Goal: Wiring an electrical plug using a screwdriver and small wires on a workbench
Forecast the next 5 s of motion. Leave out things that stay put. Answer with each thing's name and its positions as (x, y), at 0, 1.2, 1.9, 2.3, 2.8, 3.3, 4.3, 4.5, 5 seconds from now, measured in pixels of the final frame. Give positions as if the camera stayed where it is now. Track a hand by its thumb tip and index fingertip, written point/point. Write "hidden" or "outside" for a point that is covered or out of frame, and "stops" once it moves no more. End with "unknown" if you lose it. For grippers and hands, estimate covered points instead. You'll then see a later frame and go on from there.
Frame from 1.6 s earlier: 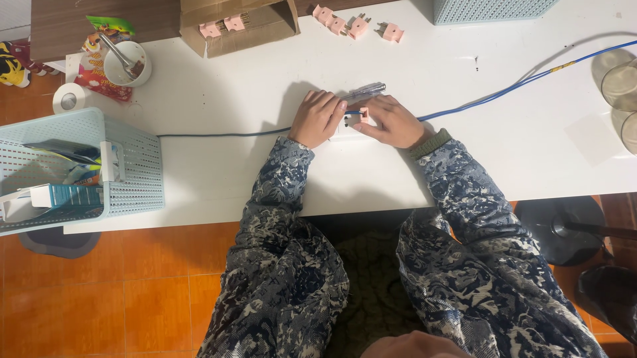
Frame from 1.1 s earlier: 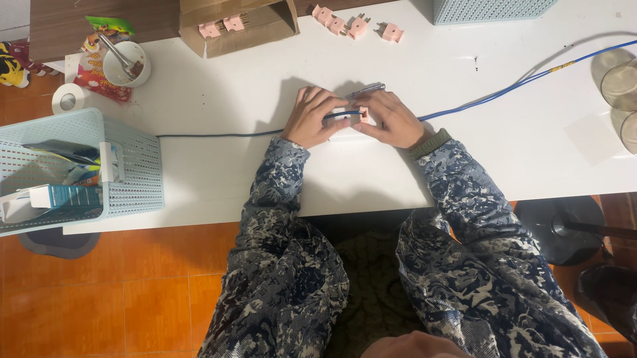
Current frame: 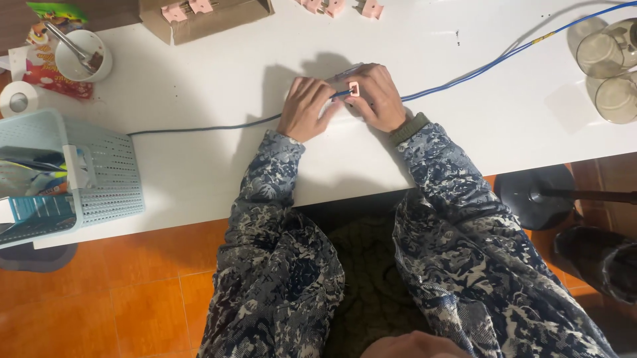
pink two-pin plug body: (354, 89) (310, 63) (315, 65) (301, 59) (337, 80) (328, 94) (334, 98) (337, 97) (342, 99)
clear-handled screwdriver: (344, 74) (344, 74) (344, 74) (342, 78) (361, 73) (349, 92) (348, 56) (367, 42) (364, 73)
dark blue cable: (221, 127) (201, 113) (206, 110) (197, 108) (208, 108) (198, 118) (206, 104) (217, 124) (223, 116)
left hand: (347, 110)/(336, 91) (293, 72)/(296, 68) (296, 74)/(301, 71) (280, 67)/(286, 65) (310, 82)/(319, 80) (311, 98)/(308, 96) (329, 106)/(338, 86) (318, 100)/(342, 87) (343, 109)/(346, 89)

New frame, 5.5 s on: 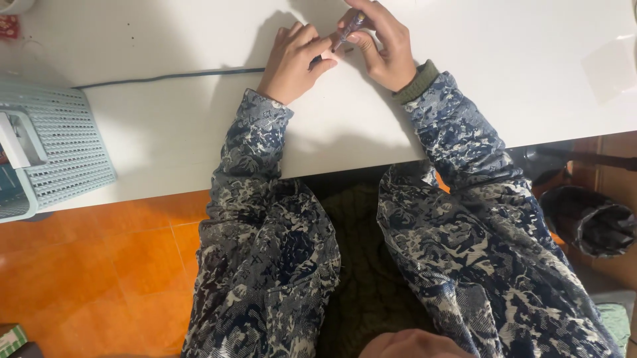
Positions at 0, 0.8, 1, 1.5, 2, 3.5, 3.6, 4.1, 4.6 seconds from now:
clear-handled screwdriver: (347, 31) (347, 50) (334, 51) (338, 48) (327, 44) (339, 43) (335, 47) (338, 42) (343, 42)
left hand: (334, 62)/(338, 42) (336, 71)/(324, 66) (341, 71)/(329, 62) (336, 71)/(322, 60) (334, 67)/(324, 53) (337, 69)/(328, 48) stops
right hand: (353, 34)/(349, 2) (344, 38)/(331, 25) (333, 54)/(327, 34) (339, 44)/(323, 25) (326, 49)/(318, 30) (336, 45)/(325, 20) (330, 51)/(324, 27) (335, 47)/(326, 29) (335, 48)/(329, 21)

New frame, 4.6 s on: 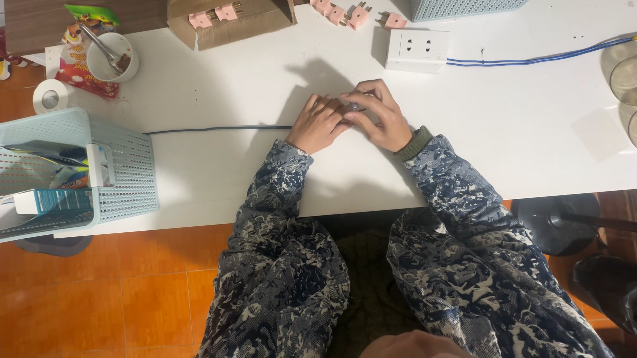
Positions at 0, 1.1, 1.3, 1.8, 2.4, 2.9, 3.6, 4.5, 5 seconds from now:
pink two-pin plug body: hidden (321, 91) (316, 88) (343, 113) (339, 118) (343, 119) (346, 117) stops
clear-handled screwdriver: (354, 106) (389, 115) (384, 115) (380, 110) (388, 106) (378, 90) (369, 84) (362, 96) (362, 96)
dark blue cable: (231, 127) (216, 120) (214, 118) (224, 124) (219, 124) (220, 125) (224, 125) stops
pink plug cover: hidden hidden hidden (343, 111) (344, 106) (360, 95) stops
left hand: (353, 126)/(347, 113) (309, 86)/(313, 75) (302, 82)/(304, 72) (334, 101)/(337, 92) (340, 128)/(339, 95) (345, 126)/(344, 115) (346, 123)/(342, 112) stops
right hand: (350, 111)/(346, 93) (354, 120)/(348, 120) (349, 120)/(342, 119) (341, 122)/(343, 103) (346, 121)/(347, 104) (366, 100)/(362, 80) (375, 84)/(370, 69) (356, 99)/(367, 89) (354, 99)/(368, 88)

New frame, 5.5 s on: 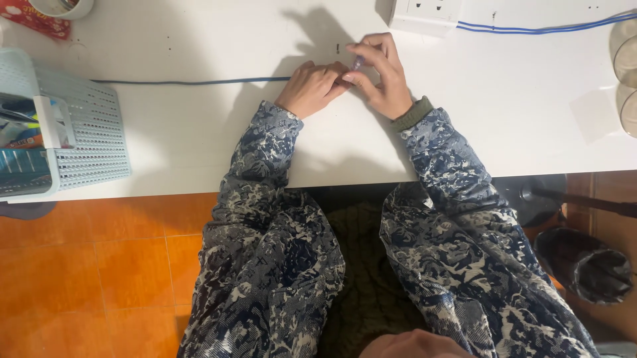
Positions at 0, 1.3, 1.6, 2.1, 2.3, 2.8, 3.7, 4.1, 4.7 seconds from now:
clear-handled screwdriver: (356, 66) (398, 52) (397, 58) (381, 70) stops
left hand: (347, 83)/(342, 75) (316, 61)/(316, 53) (334, 71)/(333, 51) (339, 91)/(336, 84) (340, 89)/(337, 85) (339, 88)/(336, 85) (338, 86)/(336, 79) stops
right hand: (348, 70)/(349, 43) (378, 51)/(376, 43) (372, 51)/(366, 55) (343, 75)/(351, 75) (349, 75)/(348, 76) (345, 75)/(350, 65) (344, 74)/(348, 65) (348, 74)/(346, 72) (343, 71)/(344, 68)

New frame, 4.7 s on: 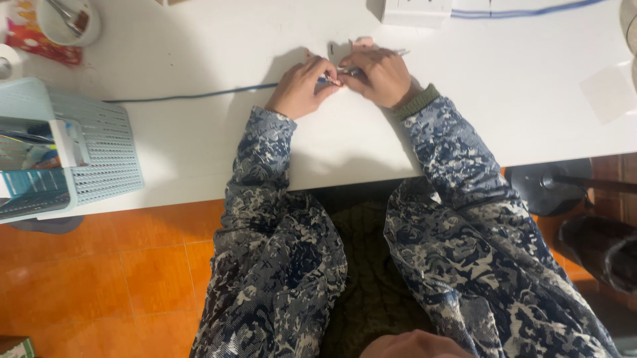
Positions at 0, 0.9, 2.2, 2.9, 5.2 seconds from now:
clear-handled screwdriver: (375, 63) (367, 74) (371, 68) (374, 69) hidden
dark blue cable: (206, 94) (205, 94) (205, 93) (210, 95) (224, 89)
left hand: (335, 88)/(332, 78) (335, 87)/(329, 75) (334, 87)/(331, 76) (328, 71)/(329, 67) (355, 83)/(338, 78)
right hand: (340, 70)/(341, 67) (350, 78)/(341, 82) (341, 85)/(343, 77) (347, 87)/(350, 74) unknown

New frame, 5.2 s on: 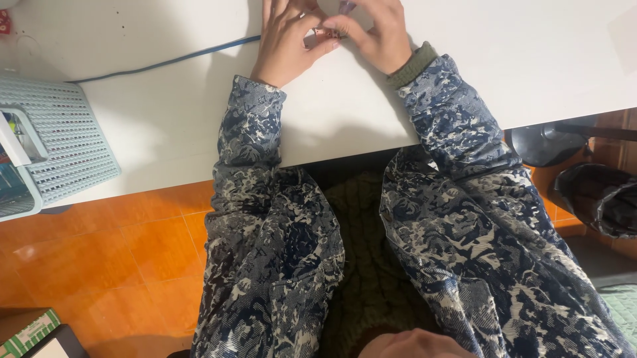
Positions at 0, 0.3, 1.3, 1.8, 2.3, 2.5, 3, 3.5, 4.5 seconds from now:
pink two-pin plug body: (331, 34) (333, 33) (330, 32) (328, 35) (326, 37) (326, 38) (328, 36) (323, 29) outside
clear-handled screwdriver: hidden (344, 7) (348, 8) outside (360, 21) (360, 24) (361, 20) (362, 17) outside
pink plug cover: hidden hidden hidden outside (325, 34) (325, 36) (329, 34) (323, 29) outside
left hand: (339, 39)/(320, 34) (339, 44)/(320, 34) (337, 44)/(318, 37) (308, 11)/(313, 1) (306, 10)/(305, 18) (307, 10)/(299, 15) (324, 33)/(317, 31) (319, 27)/(314, 16) (307, 12)/outside

